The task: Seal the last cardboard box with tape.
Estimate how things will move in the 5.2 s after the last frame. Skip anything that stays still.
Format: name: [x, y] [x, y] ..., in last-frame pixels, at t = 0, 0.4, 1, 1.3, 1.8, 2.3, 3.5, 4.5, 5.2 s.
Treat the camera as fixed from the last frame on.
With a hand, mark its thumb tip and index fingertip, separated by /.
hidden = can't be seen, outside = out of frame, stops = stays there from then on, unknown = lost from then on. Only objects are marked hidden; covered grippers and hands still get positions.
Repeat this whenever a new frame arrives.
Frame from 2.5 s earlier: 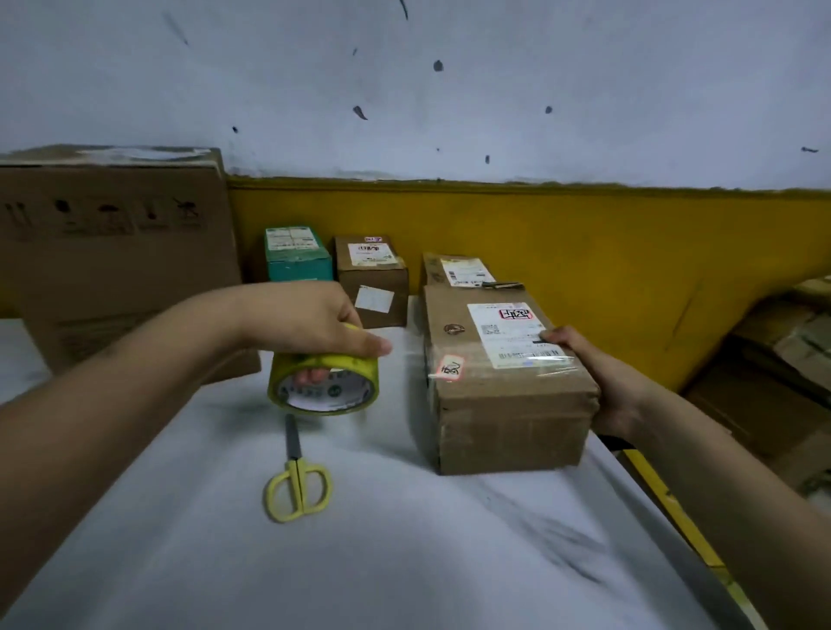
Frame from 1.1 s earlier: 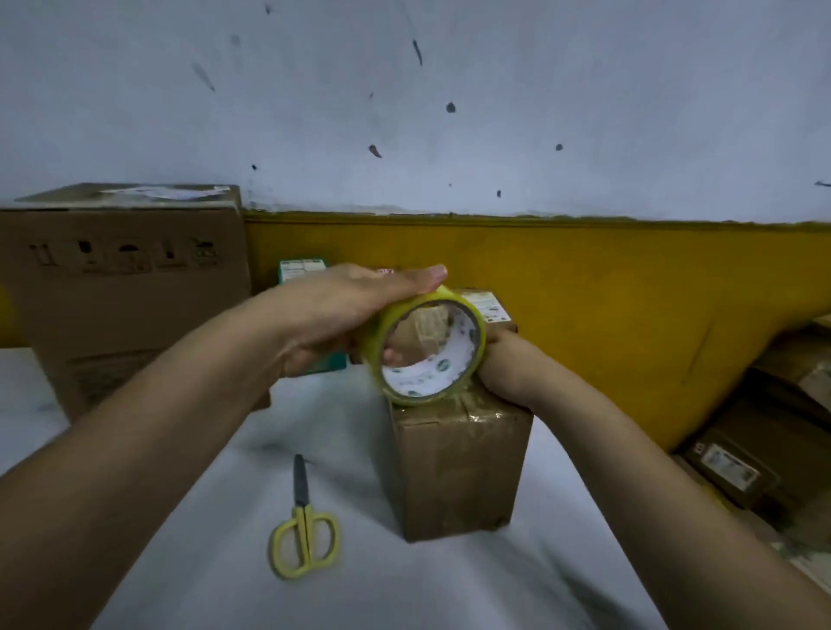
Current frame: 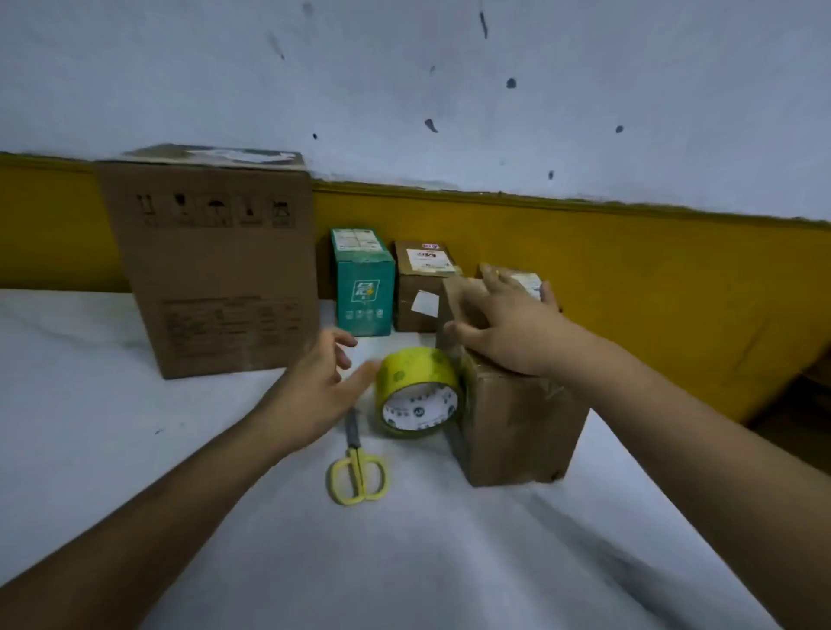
small brown cardboard box with red-stamped shipping label: [515, 396] [528, 367] stops
yellow roll of packing tape: [418, 390] [418, 390] [430, 370] [466, 366] [450, 442] [460, 440] [449, 446] [272, 473] [236, 452]
yellow-handled scissors: [356, 461] [356, 471] [507, 374] [474, 266] [504, 275] [575, 439] [520, 437] [348, 450] [353, 439]
left hand: [385, 358]/[366, 345] [349, 456]/[356, 444] [452, 359]/[446, 339] [498, 329]/[492, 326] [494, 398]/[514, 389] [497, 400]/[519, 394] [489, 404]/[494, 413] [310, 406]/[318, 418] [255, 379]/[274, 383]
right hand: [447, 314]/[461, 280] [346, 458]/[357, 450] [494, 370]/[487, 348] [470, 270]/[462, 282] [499, 252]/[478, 283] [550, 459]/[552, 464] [488, 440]/[506, 463] [335, 427]/[337, 426] [277, 380]/[313, 394]

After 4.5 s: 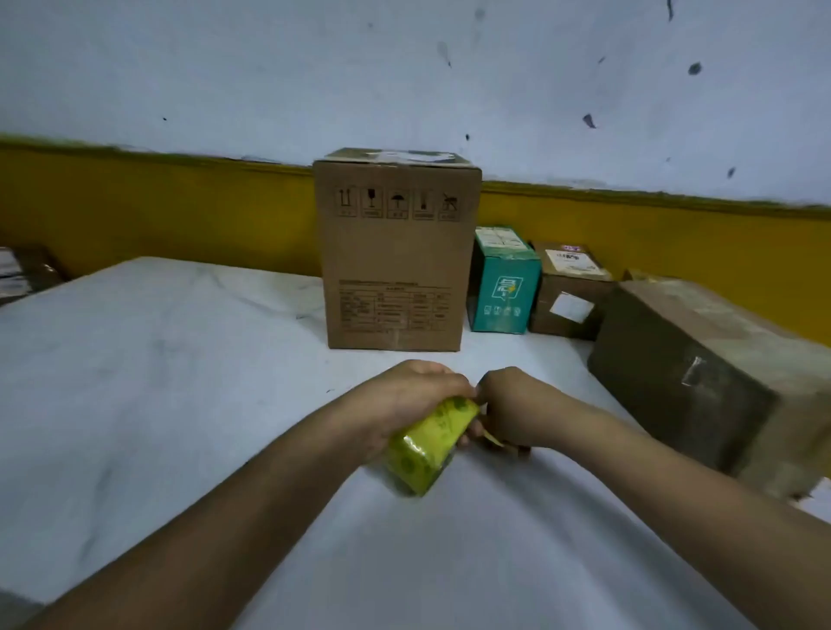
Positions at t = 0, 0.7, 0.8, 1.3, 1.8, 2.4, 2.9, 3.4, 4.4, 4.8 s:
small brown cardboard box with red-stamped shipping label: [714, 383] [714, 383] [714, 383] [714, 383] [714, 383] [714, 383] [727, 380] [670, 357] [615, 333] [625, 312]
yellow roll of packing tape: [430, 443] [408, 416] [380, 425] outside outside hidden hidden hidden hidden hidden
left hand: [474, 387]/[477, 400] [435, 353]/[445, 360] [401, 366]/[422, 366] [113, 621]/[133, 546] outside/[171, 617] [419, 362]/[416, 375] [665, 318]/[682, 305] [664, 342]/[671, 289] [646, 391]/[688, 317] [667, 365]/[681, 278]
right hand: [481, 413]/[480, 413] [443, 359]/[470, 378] [387, 330]/[407, 366] [131, 504]/[181, 517] [196, 538]/[259, 439] [464, 334]/[454, 305] [706, 374]/[705, 306] [671, 359]/[671, 300] [694, 358]/[740, 288] [698, 342]/[739, 295]

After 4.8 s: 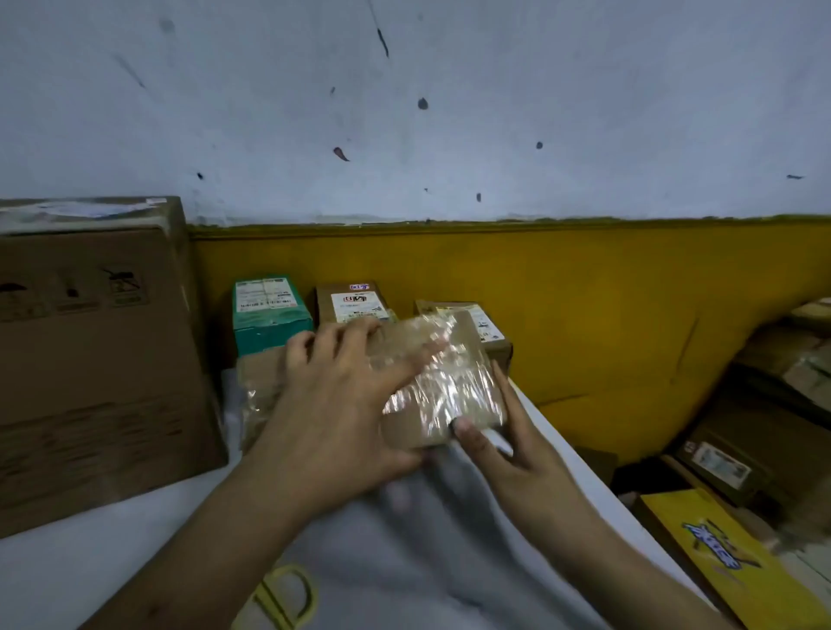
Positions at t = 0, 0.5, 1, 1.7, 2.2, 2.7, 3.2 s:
small brown cardboard box with red-stamped shipping label: [383, 390] [396, 408] [425, 372] [402, 380] [182, 226] outside outside
left hand: [440, 441]/[435, 331] [357, 328]/[373, 316] [365, 371]/[369, 334] [377, 393]/[366, 355] [32, 316]/[65, 238] unknown
right hand: [458, 416]/[489, 340] [443, 319]/[423, 328] [471, 318]/[437, 321] [470, 343]/[442, 352] [307, 248]/[265, 222] unknown

